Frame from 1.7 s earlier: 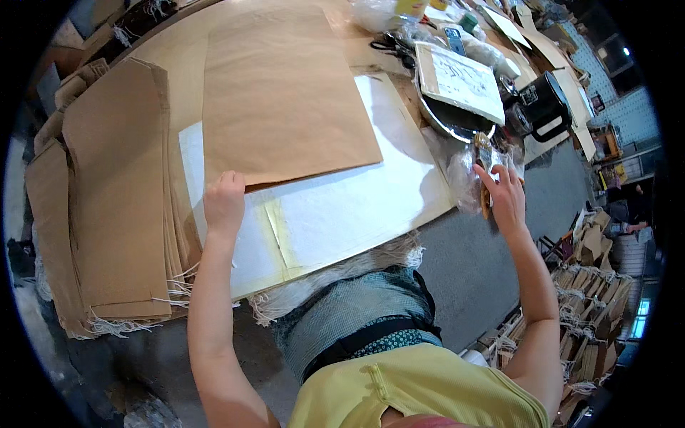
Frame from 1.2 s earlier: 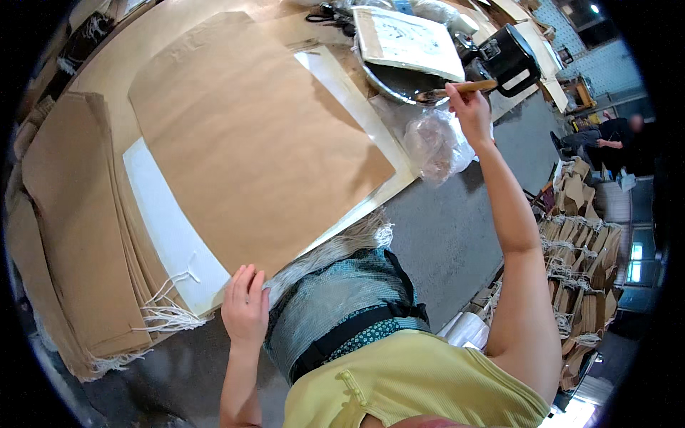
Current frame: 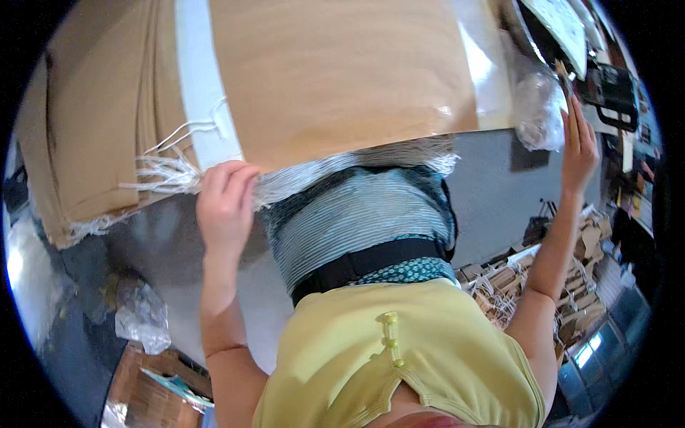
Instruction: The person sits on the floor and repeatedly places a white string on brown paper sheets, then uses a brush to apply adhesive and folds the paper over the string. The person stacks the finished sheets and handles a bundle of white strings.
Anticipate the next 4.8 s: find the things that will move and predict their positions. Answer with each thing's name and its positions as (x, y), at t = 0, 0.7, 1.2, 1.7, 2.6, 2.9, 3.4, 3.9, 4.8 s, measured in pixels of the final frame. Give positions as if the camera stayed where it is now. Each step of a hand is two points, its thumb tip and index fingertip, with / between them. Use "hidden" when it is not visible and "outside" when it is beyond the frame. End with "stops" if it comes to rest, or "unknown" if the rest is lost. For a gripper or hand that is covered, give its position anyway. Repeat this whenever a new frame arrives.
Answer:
brown paper bag: (342, 59) (346, 58) (346, 58) (338, 58) (333, 61) (335, 46) (316, 17) (182, 26) (97, 49)
wooden-handled glue brush: (566, 88) (555, 110) stops
single white string: hidden (321, 197) (367, 127) (358, 130) (252, 150) (254, 151) (254, 152) (123, 191) hidden
left hand: (255, 179)/(255, 171) (272, 205)/(270, 200) (228, 167)/(227, 154) (296, 168)/(271, 145) (338, 149)/(354, 115) (320, 160)/(340, 122) (242, 152)/(220, 125) (94, 219)/(93, 208) (378, 198)/(385, 148)
right hand: (565, 116)/(567, 98) (383, 190)/(378, 189) (485, 113)/(490, 107) (460, 127)/(463, 121) (452, 98)/(457, 92) (399, 137)/(390, 106) (465, 98)/(472, 73) (345, 147)/(352, 142) (430, 186)/(447, 129)

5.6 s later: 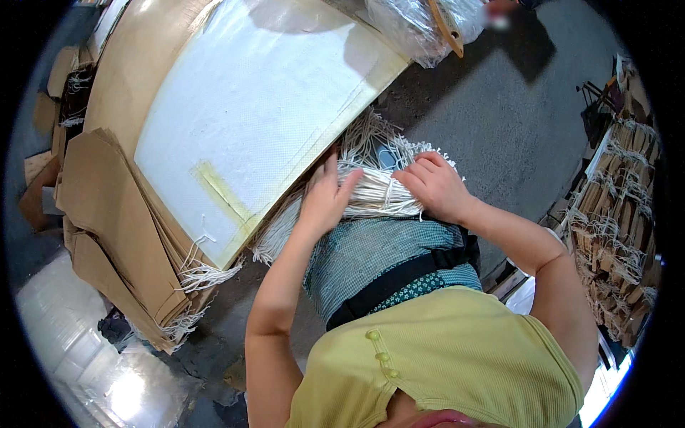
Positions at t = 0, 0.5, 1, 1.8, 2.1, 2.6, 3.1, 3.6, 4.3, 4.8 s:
bundle of white strings: (359, 195) (354, 192) (344, 190) (340, 202) (334, 203) (319, 216) (279, 292) (282, 316) (216, 355) (68, 226)
left hand: (363, 172)/(336, 150) (327, 172)/(308, 174) (332, 160)/(317, 162) (363, 180)/(335, 165) (384, 187)/(358, 161) (390, 219)/(373, 168) (270, 284)/(247, 258) (236, 308)/(246, 301) (202, 318)/(204, 311) (73, 278)/(38, 243)
right hand: (409, 188)/(399, 176) (409, 185)/(394, 169) (407, 182)/(393, 156) (402, 178)/(380, 157) (407, 186)/(374, 150) (417, 195)/(376, 157) (294, 327)/(234, 263) (326, 216)/(311, 206) (290, 232)/(282, 223) unknown

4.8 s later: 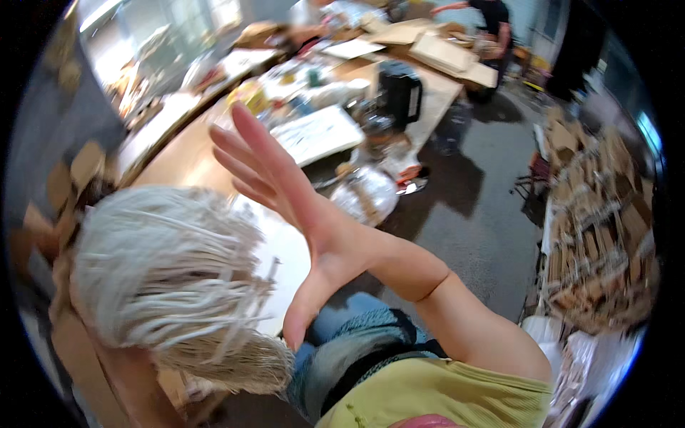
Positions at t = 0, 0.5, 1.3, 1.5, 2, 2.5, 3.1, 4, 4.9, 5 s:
bundle of white strings: (177, 273) (483, 244) (515, 233) (532, 245) (501, 244) (405, 234) hidden hidden hidden hidden
left hand: (198, 289)/(166, 259) (489, 297)/(486, 170) (421, 176)/(426, 172) (355, 221)/(359, 235) (348, 268)/(342, 271) (353, 273)/(349, 266) (364, 274)/(360, 265) (242, 334)/(230, 313) (267, 340)/(251, 318) (273, 338)/(255, 315)
right hand: (315, 345)/(253, 135) (458, 301)/(439, 155) (524, 198)/(550, 180) (524, 219)/(546, 207) (486, 244)/(500, 240) (389, 246)/(397, 248) (371, 277)/(373, 279) (314, 277)/(302, 261) (335, 274)/(318, 261) (339, 273)/(322, 259)

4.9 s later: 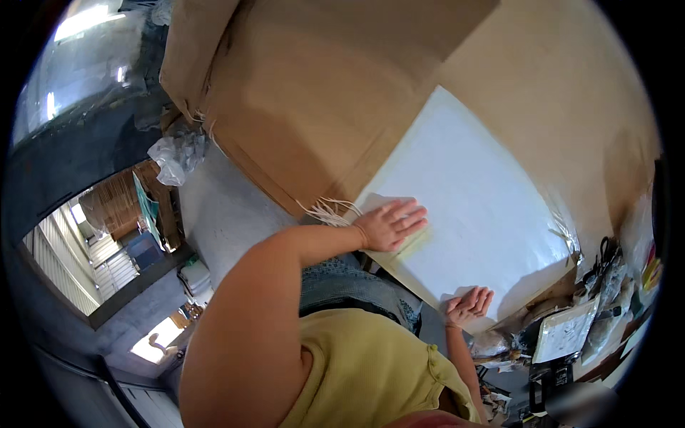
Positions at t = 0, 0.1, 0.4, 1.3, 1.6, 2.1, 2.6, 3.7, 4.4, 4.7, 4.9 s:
brown paper bag: (332, 91) (332, 91) (332, 91) (332, 91) (332, 91) (350, 54) (355, 73) (391, 117) hidden hidden hidden
stack of brown paper bags: (326, 96) (326, 96) (326, 96) (326, 96) (326, 96) (335, 45) (344, 65) (384, 108) (489, 213) (344, 244) (305, 327)
left hand: (396, 230)/(419, 213) (400, 234)/(423, 217) (398, 254)/(424, 225) (265, 134)/(275, 105) (261, 62)/(265, 37) (267, 23)/(288, 23) (299, 46)/(309, 44) (316, 64)/(320, 59) (175, 175)/(156, 161) (186, 228)/(176, 217) (260, 189)/(271, 163)
right hand: (461, 292)/(477, 280) (461, 293)/(478, 283) (457, 283)/(476, 276) (291, 175)/(291, 145) (316, 142)/(332, 128) (378, 151)/(384, 168) (365, 173)/(377, 185) (423, 191)/(423, 188) (362, 142)/(368, 142) (351, 167)/(347, 164) (291, 217)/(281, 203)

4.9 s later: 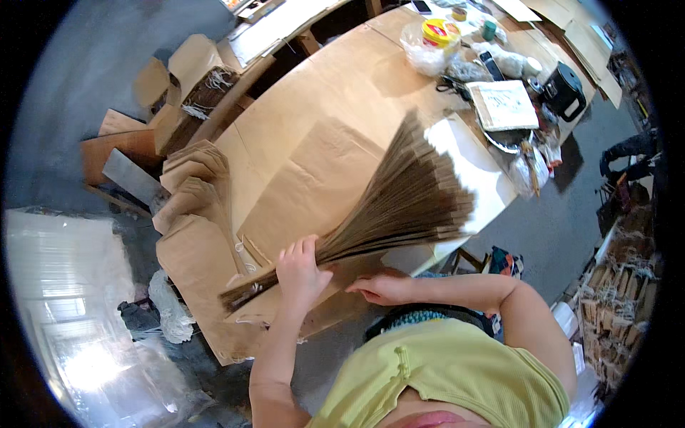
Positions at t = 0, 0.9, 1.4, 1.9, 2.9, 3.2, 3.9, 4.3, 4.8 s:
stack of brown paper bags: (369, 225) (381, 242) (392, 251) (395, 254) (352, 282) (347, 296) (352, 275) (329, 255) (324, 254)
brown paper bag: (310, 193) (329, 189) (340, 182) (382, 215) hidden hidden hidden hidden hidden
left hand: (328, 265)/(317, 237) (288, 191)/(280, 184) (288, 177)/(285, 172) (270, 198)/(274, 186) (332, 314)/(322, 291) (318, 309)/(313, 288) (300, 280)/(288, 260) (221, 297)/(229, 278) (229, 269)/(243, 246)
right hand: (367, 292)/(353, 288) (390, 257)/(390, 250) (392, 274)/(393, 269) (389, 272)/(392, 271) (402, 245)/(402, 241) (429, 251)/(436, 239) (438, 234)/(436, 209) (428, 236)/(411, 195) (381, 267)/(360, 220)

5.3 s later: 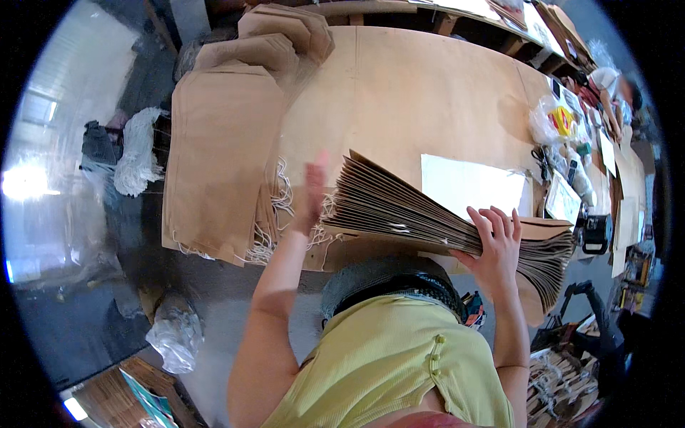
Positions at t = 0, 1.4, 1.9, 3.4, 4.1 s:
stack of brown paper bags: (433, 225) (456, 191) (455, 197) (396, 199) (440, 216)
left hand: (312, 161)/(339, 153) (345, 218)/(364, 202) (490, 200)/(506, 192) (351, 262)/(349, 258) (362, 196)/(387, 147)
right hand: (457, 250)/(473, 207) (465, 261)/(471, 253) (475, 245)/(489, 228) (453, 176)/(455, 174) (498, 250)/(512, 237)

